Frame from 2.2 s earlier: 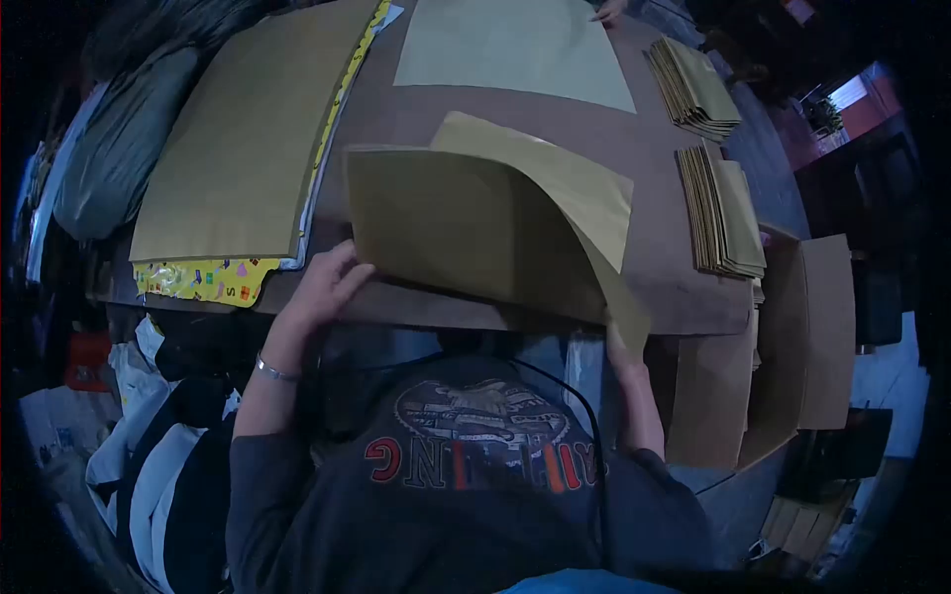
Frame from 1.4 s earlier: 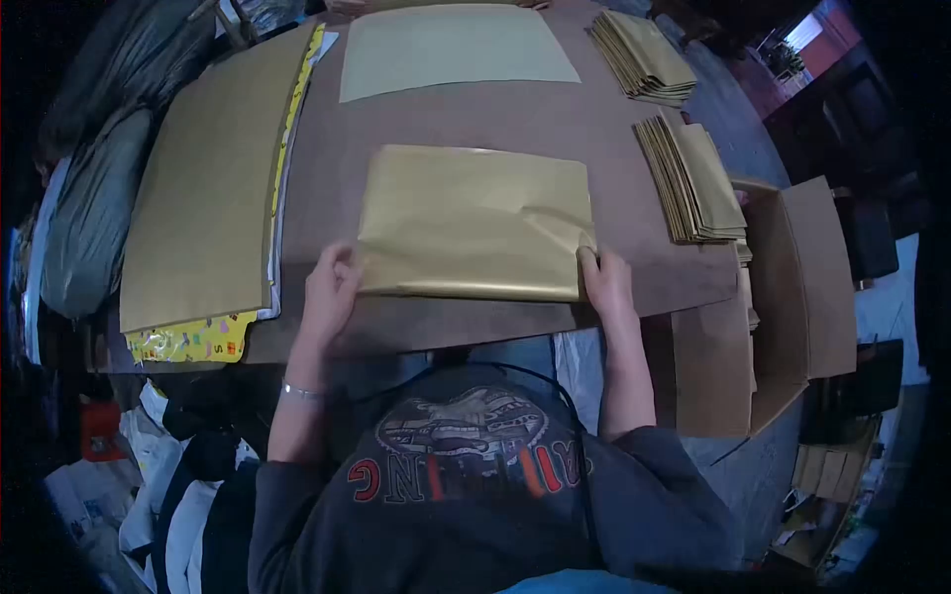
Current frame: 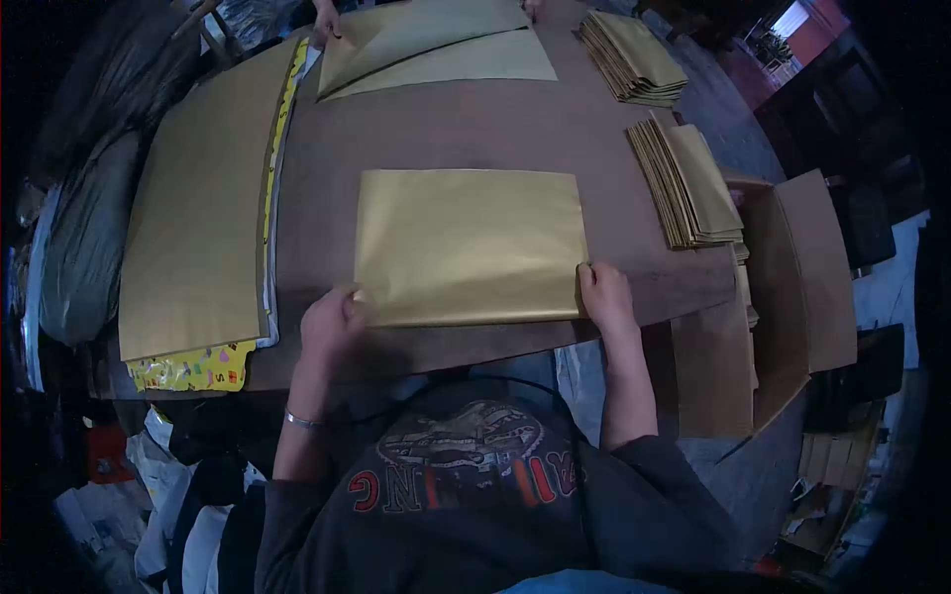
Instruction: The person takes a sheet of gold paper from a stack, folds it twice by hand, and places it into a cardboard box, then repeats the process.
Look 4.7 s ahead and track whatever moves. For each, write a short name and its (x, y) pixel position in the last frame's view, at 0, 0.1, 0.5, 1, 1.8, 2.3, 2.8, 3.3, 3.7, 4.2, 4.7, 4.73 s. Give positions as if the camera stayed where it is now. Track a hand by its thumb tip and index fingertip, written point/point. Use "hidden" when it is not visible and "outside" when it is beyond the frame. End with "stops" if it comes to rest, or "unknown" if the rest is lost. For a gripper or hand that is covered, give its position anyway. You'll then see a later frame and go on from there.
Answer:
gold paper sheet: (470, 247) (470, 246) (468, 247) (466, 246) (466, 244) (473, 248) (476, 246) (461, 244) (454, 248) (443, 248) stops
left hand: (362, 308)/(351, 286) (362, 309)/(351, 286) (364, 312)/(358, 288) (366, 310)/(359, 288) (421, 211)/(403, 180) (417, 207)/(404, 177) (459, 229)/(448, 187) (410, 213)/(387, 179) (407, 274)/(397, 229) (349, 309)/(349, 294) (443, 284)/(421, 251) (445, 290)/(422, 255)
right hand: (583, 264)/(590, 277) (583, 265)/(590, 277) (576, 257)/(592, 244) (464, 255)/(469, 223) (456, 253)/(458, 220) (468, 229)/(472, 193) (464, 234)/(467, 208) (470, 240)/(475, 204) stops

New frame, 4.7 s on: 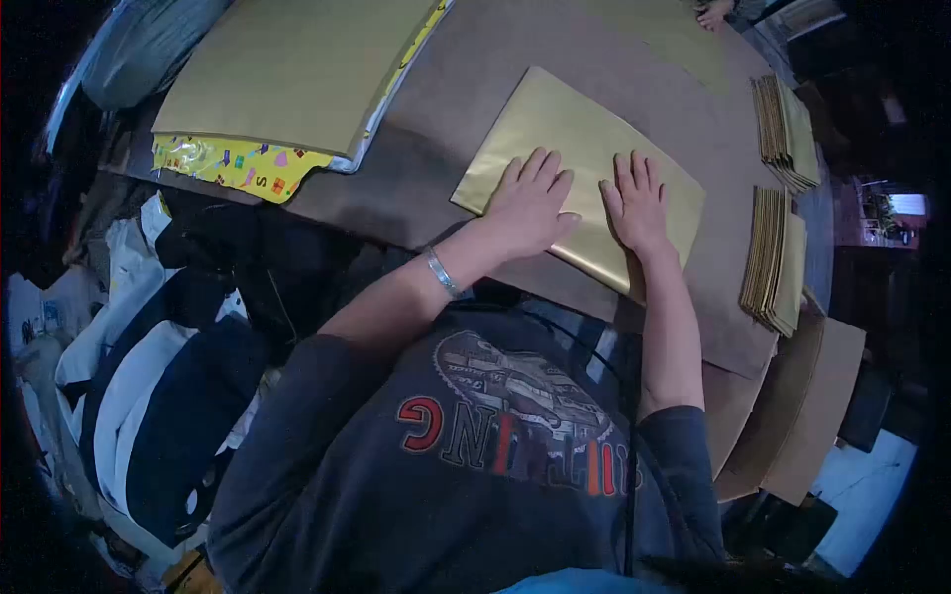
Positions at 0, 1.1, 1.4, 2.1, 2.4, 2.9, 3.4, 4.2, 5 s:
gold paper sheet: (580, 181) (582, 191) (574, 183) (576, 181) (573, 185) (571, 189) (557, 200) (564, 185) (565, 194)
left hand: (568, 217)/(564, 171) (636, 366)/(666, 331) (604, 339)/(623, 280) (278, 286)/(254, 273) (273, 282)/(237, 278) (274, 286)/(236, 281) (496, 287)/(495, 250) (520, 228)/(522, 206) (474, 249)/(488, 224)
right hand: (605, 185)/(621, 156) (606, 184)/(620, 156) (605, 185)/(621, 156) (610, 185)/(623, 155) (578, 197)/(593, 162) (529, 126)/(540, 94) (545, 256)/(554, 207) (561, 243)/(556, 198) (672, 205)/(685, 181)

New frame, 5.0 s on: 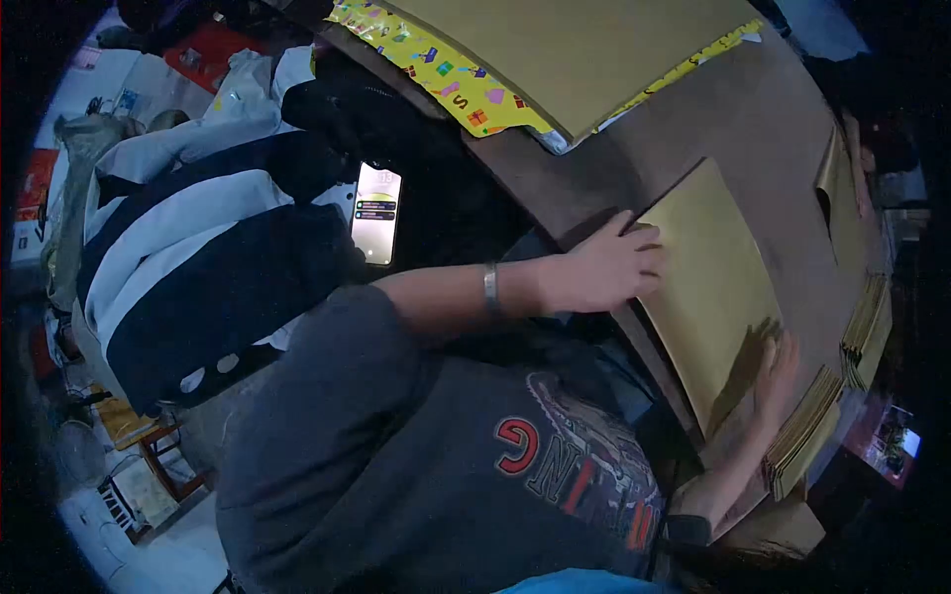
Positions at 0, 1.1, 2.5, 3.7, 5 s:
gold paper sheet: (709, 290) (672, 310) (663, 293) (665, 286) (685, 255)
left hand: (628, 295)/(653, 282) (623, 324)/(628, 305) (591, 307)/(624, 312) (588, 259)/(601, 248) (652, 180)/(655, 162)
right hand: (770, 346)/(787, 331) (727, 270)/(743, 256) (722, 364)/(737, 344) (730, 329)/(723, 315) (737, 311)/(732, 321)

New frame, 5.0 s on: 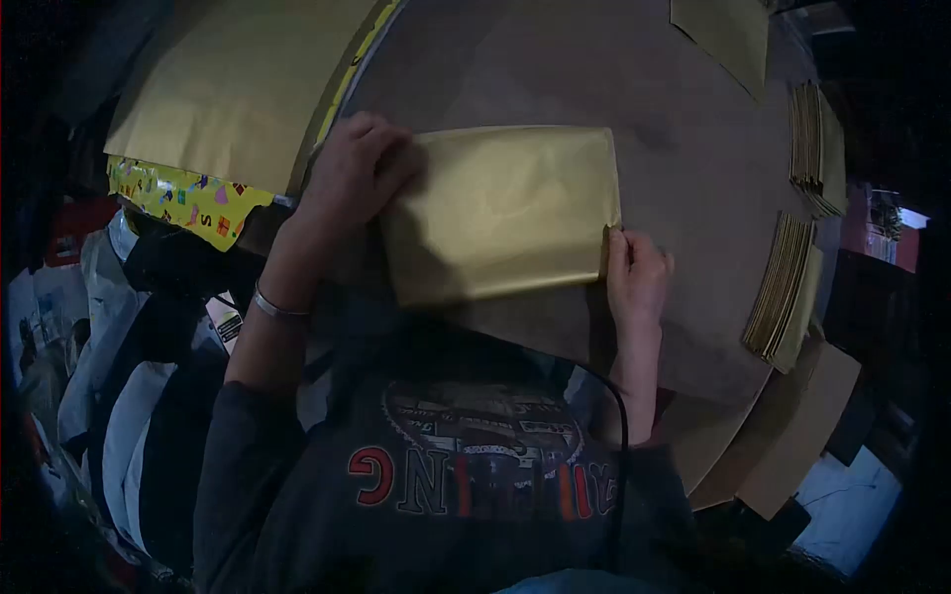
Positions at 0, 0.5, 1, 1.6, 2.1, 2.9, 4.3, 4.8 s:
gold paper sheet: (502, 214) (506, 215) (505, 225) (522, 214) (546, 203) (523, 245) stops
left hand: (408, 160)/(402, 135) (416, 171)/(405, 130) (420, 195)/(404, 154) (408, 194)/(391, 159) (429, 287)/(434, 261) (432, 323)/(428, 334) (433, 323)/(432, 325) (432, 321)/(429, 325)
right hand: (617, 233)/(618, 245) (624, 237)/(625, 249) (624, 231)/(628, 249) (640, 238)/(636, 253) (667, 245)/(655, 255) (633, 277)/(637, 295) (636, 273)/(639, 285) (632, 274)/(643, 279)

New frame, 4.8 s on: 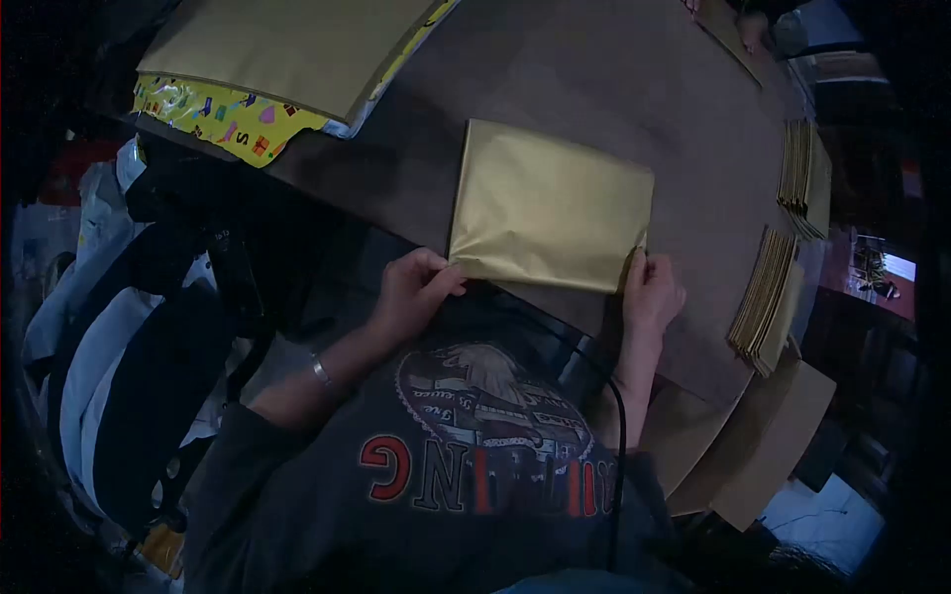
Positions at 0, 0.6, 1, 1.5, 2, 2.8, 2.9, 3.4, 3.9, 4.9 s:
left hand: (456, 270)/(452, 275) (451, 269)/(449, 274) (452, 266)/(447, 268) (575, 224)/(589, 193) (525, 173)/(528, 122) (518, 150)/(510, 121) (517, 144)/(508, 126) (520, 122)/(519, 119) (546, 142)/(535, 130) (475, 275)/(505, 217)
right hand: (639, 253)/(647, 260) (567, 198)/(586, 163) (570, 194)/(589, 159) (572, 200)/(587, 160) (552, 195)/(574, 157) (621, 195)/(644, 165) (620, 197)/(645, 166) (571, 230)/(593, 187) (547, 242)/(569, 196) (583, 188)/(612, 153)

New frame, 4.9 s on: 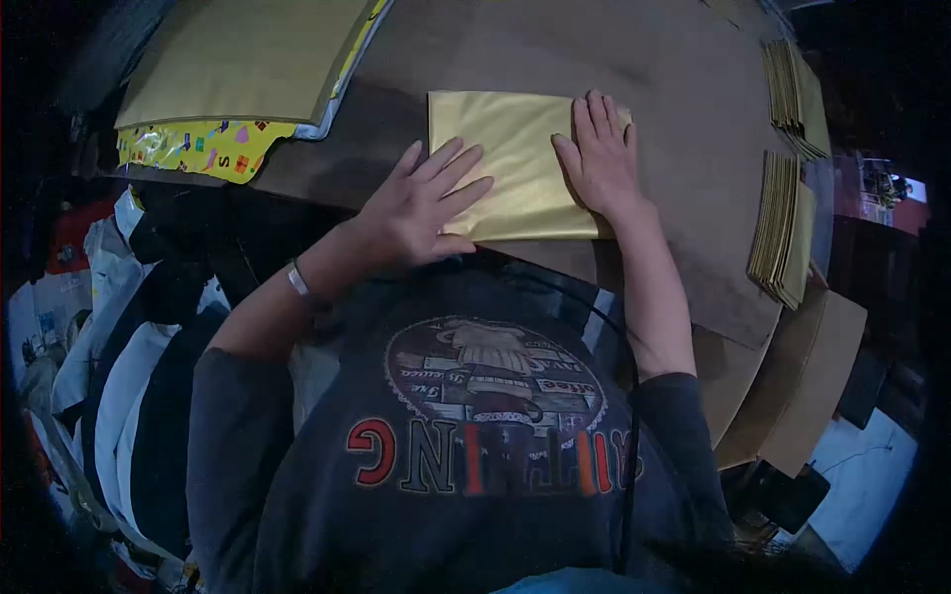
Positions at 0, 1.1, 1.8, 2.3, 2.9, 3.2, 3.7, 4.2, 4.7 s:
gold paper sheet: (526, 166) (530, 132) (517, 126) (519, 128) (520, 129) (523, 127) (519, 129) (525, 135) (523, 136)
left hand: (466, 242)/(484, 179) (414, 155)/(428, 140) (512, 225)/(508, 163) (457, 228)/(433, 164) (409, 165)/(400, 157) (411, 158)/(397, 153) (519, 125)/(488, 70) (499, 187)/(475, 118) (581, 293)/(601, 224)
right hand: (560, 137)/(583, 98) (502, 102)/(506, 64) (469, 84)/(469, 45) stops

